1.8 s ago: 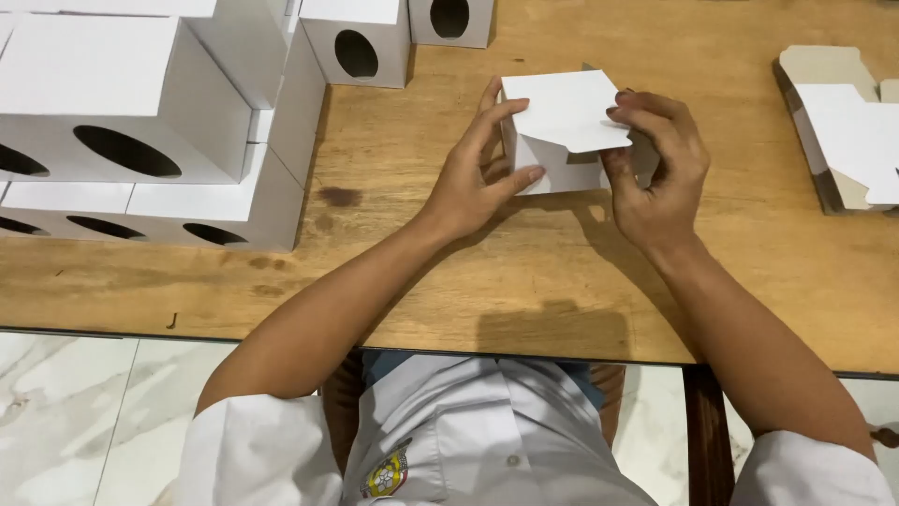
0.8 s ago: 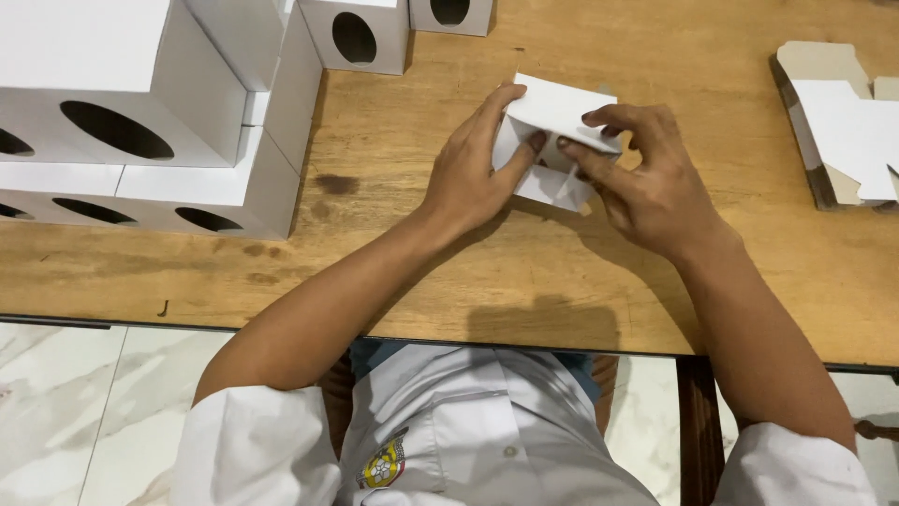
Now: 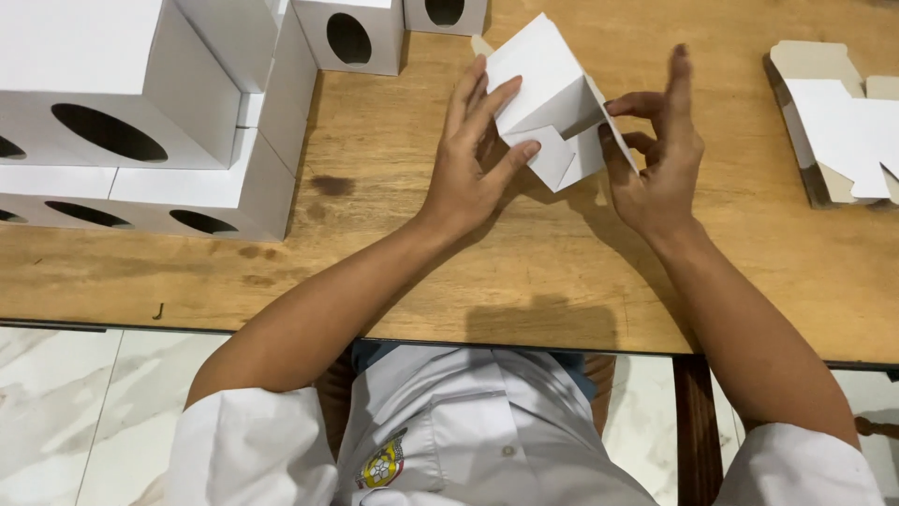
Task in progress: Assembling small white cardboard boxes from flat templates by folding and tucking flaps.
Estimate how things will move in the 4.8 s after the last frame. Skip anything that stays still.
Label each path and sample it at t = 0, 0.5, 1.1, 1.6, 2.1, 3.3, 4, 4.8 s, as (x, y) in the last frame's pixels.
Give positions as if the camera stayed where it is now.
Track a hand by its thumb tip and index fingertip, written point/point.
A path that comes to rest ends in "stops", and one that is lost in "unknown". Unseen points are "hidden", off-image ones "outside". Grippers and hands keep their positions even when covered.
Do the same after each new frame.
white cardboard box with oval window: (551, 107) (546, 101) (544, 95) (551, 96) (552, 84) (526, 127) (529, 125) (514, 175)
left hand: (536, 144)/(517, 83) (524, 145)/(492, 75) (542, 168)/(514, 99) (536, 171)/(519, 106) (532, 197)/(511, 136) (539, 175)/(512, 161) (541, 173)/(516, 163) (471, 137)/(509, 157)
right hand: (606, 125)/(686, 51) (566, 211)/(591, 115) (572, 150)/(593, 124) (573, 145)/(610, 113) (578, 151)/(613, 110) (554, 154)/(551, 153) (585, 139)/(577, 151) (614, 148)/(615, 123)

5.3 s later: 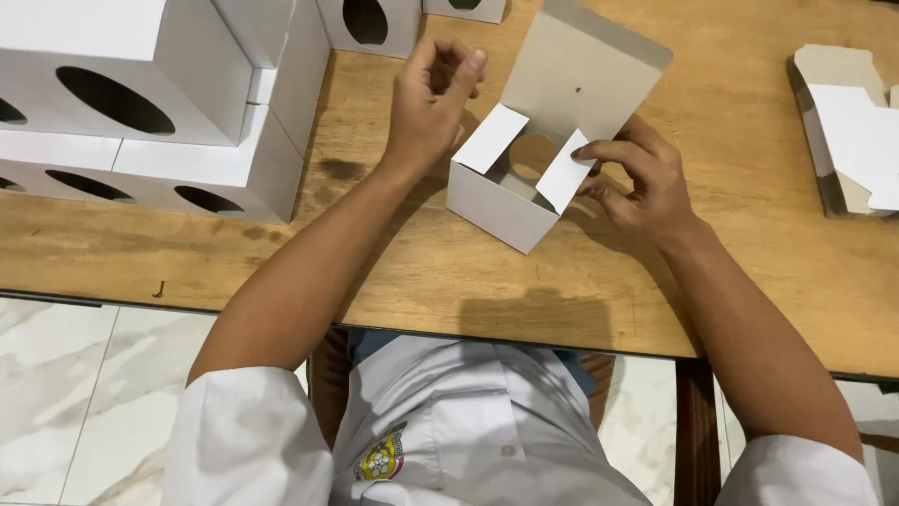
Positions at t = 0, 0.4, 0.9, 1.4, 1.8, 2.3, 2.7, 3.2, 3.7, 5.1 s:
white cardboard box with oval window: (525, 169) (558, 129) (549, 125) (551, 124) (567, 132) (558, 148) (560, 157) (565, 170) (561, 174) (557, 176)
left hand: (481, 54)/(472, 67) (568, 180)/(553, 137) (562, 170)/(554, 160) (563, 168)/(553, 170) (552, 139)/(544, 123) (514, 124)/(517, 114) (524, 153)/(533, 130) (533, 184)/(538, 72) (537, 208)/(554, 120) (537, 190)/(555, 130)
right hand: (578, 170)/(583, 156) (582, 148)/(582, 138) (596, 143)/(592, 147) (594, 138)/(597, 145) (612, 129)/(620, 125) (637, 139)/(600, 132) (636, 138)/(603, 136) (620, 181)/(624, 127) (581, 193)/(583, 159) (604, 194)/(584, 176)

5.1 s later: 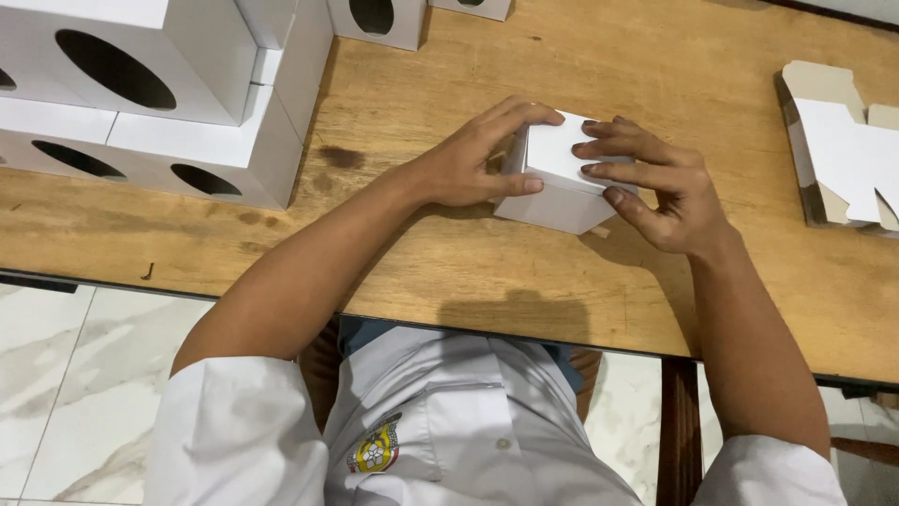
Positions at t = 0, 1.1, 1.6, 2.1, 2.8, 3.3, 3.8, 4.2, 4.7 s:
white cardboard box with oval window: (562, 171) (557, 114) (496, 40) outside (467, 4) stops
white cardboard box with oval window: (848, 148) (848, 148) (848, 148) (848, 148) (848, 148) (887, 154) (780, 38) (563, 94) (539, 122)
left hand: (542, 184)/(562, 127) (529, 115)/(543, 84) (454, 85)/(478, 23) (442, 54)/outside (605, 118)/(637, 79) (746, 220)/(755, 201) (668, 30)/outside (574, 117)/(592, 128) (547, 144)/(563, 133)
right hand: (607, 191)/(588, 172) (583, 158)/(600, 108) (522, 75)/(537, 34) (502, 18)/outside (624, 104)/(629, 46) (812, 187)/(824, 193) (823, 98)/(850, 46) (584, 161)/(590, 81) (560, 161)/(597, 88)

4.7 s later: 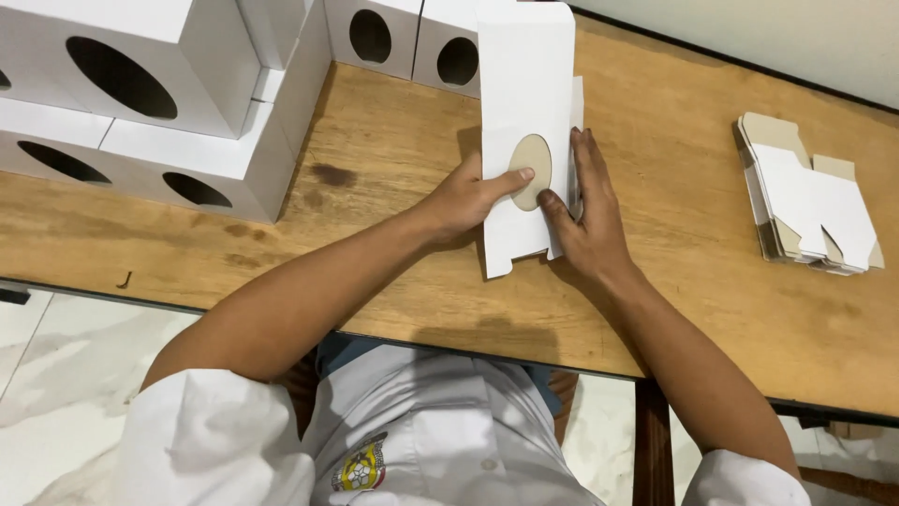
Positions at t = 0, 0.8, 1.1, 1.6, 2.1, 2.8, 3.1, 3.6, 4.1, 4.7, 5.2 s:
white cardboard box with oval window: (531, 155) (542, 152) (555, 151) (588, 143) (586, 139) (646, 126) (608, 137) (603, 142) (580, 129) (564, 164) (549, 166)
left hand: (532, 176)/(546, 166) (527, 160)/(538, 150) (527, 198)/(549, 165) (545, 199)/(516, 76) (547, 218)/(564, 114) (561, 207)/(537, 93) (556, 208)/(553, 114) (552, 188)/(552, 121) (536, 170)/(521, 119) (526, 171)/(530, 136) (501, 167)/(511, 130)
right hand: (543, 191)/(577, 128) (580, 169)/(594, 136) (564, 178)/(612, 119) (565, 207)/(620, 121) (584, 186)/(591, 145) (619, 163)/(565, 176) (574, 186)/(545, 202) (555, 182)/(543, 175) (620, 180)/(767, 125) (563, 217)/(567, 177) (555, 228)/(527, 231)

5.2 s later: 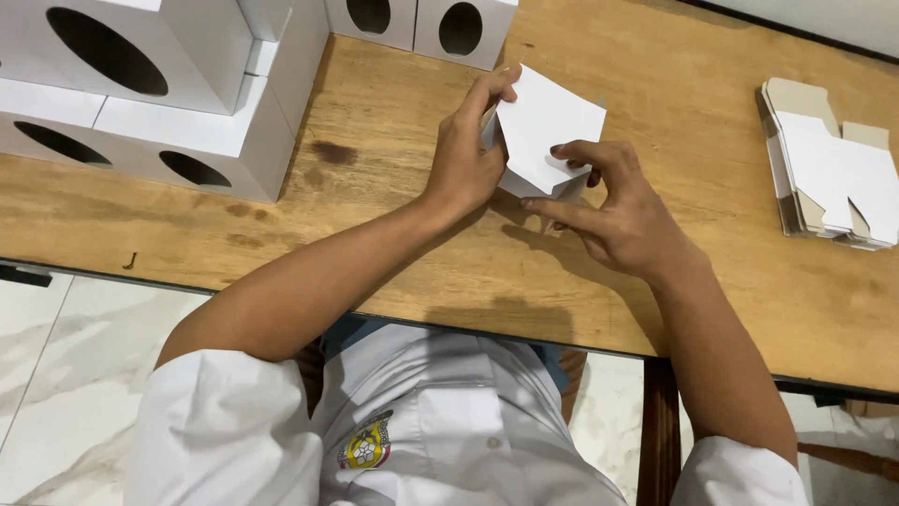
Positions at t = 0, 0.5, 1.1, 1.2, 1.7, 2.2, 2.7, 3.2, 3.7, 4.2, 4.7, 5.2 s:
white cardboard box with oval window: (548, 134) (586, 139) (598, 115) (621, 107) (585, 103) (577, 104) (581, 109) (586, 111) (590, 100) (562, 133) stops
left hand: (504, 141)/(514, 101) (555, 174)/(563, 125) (546, 135)/(516, 105) (557, 165)/(531, 108) (545, 167)/(538, 103) (555, 173)/(547, 131) (554, 177)/(544, 134) (552, 178)/(542, 136) (548, 149)/(522, 150) (551, 179)/(525, 163) (564, 186)/(532, 166) (565, 182)/(542, 167)
right hand: (560, 204)/(531, 207) (611, 131)/(709, 116) (664, 120)/(698, 85) (670, 124)/(718, 85) (651, 176)/(628, 134) (602, 150)/(623, 134) (602, 150)/(646, 115) (592, 168)/(665, 105) (574, 179)/(614, 155) (580, 169)/(582, 153) (587, 158)/(584, 165) (567, 169)/(564, 168)

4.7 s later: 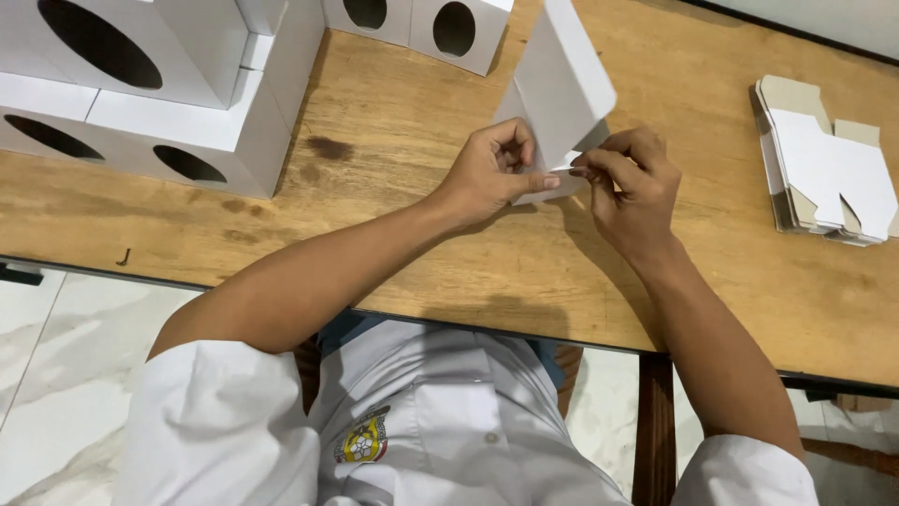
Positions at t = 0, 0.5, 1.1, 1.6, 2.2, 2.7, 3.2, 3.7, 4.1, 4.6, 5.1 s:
white cardboard box with oval window: (552, 126) (554, 128) (528, 180) (563, 147) (552, 138) (569, 147) (546, 168) (549, 170) (542, 172) (554, 154) (535, 124)
left hand: (560, 182)/(528, 163) (561, 179)/(538, 163) (516, 123)/(526, 128) (570, 215)/(539, 167) (566, 192)/(552, 186) (568, 167)/(548, 126) (542, 203)/(538, 99) (541, 218)/(539, 97) (526, 153)/(552, 111) (529, 125)/(520, 125) (468, 158)/(517, 116)
right hand: (583, 155)/(580, 162) (563, 166)/(560, 165) (600, 191)/(589, 164) (580, 179)/(581, 164) (584, 160)/(586, 169) (632, 138)/(715, 98) (576, 212)/(579, 166) (564, 187)/(563, 174) (560, 193)/(551, 183) (630, 146)/(596, 124) (578, 161)/(570, 132)

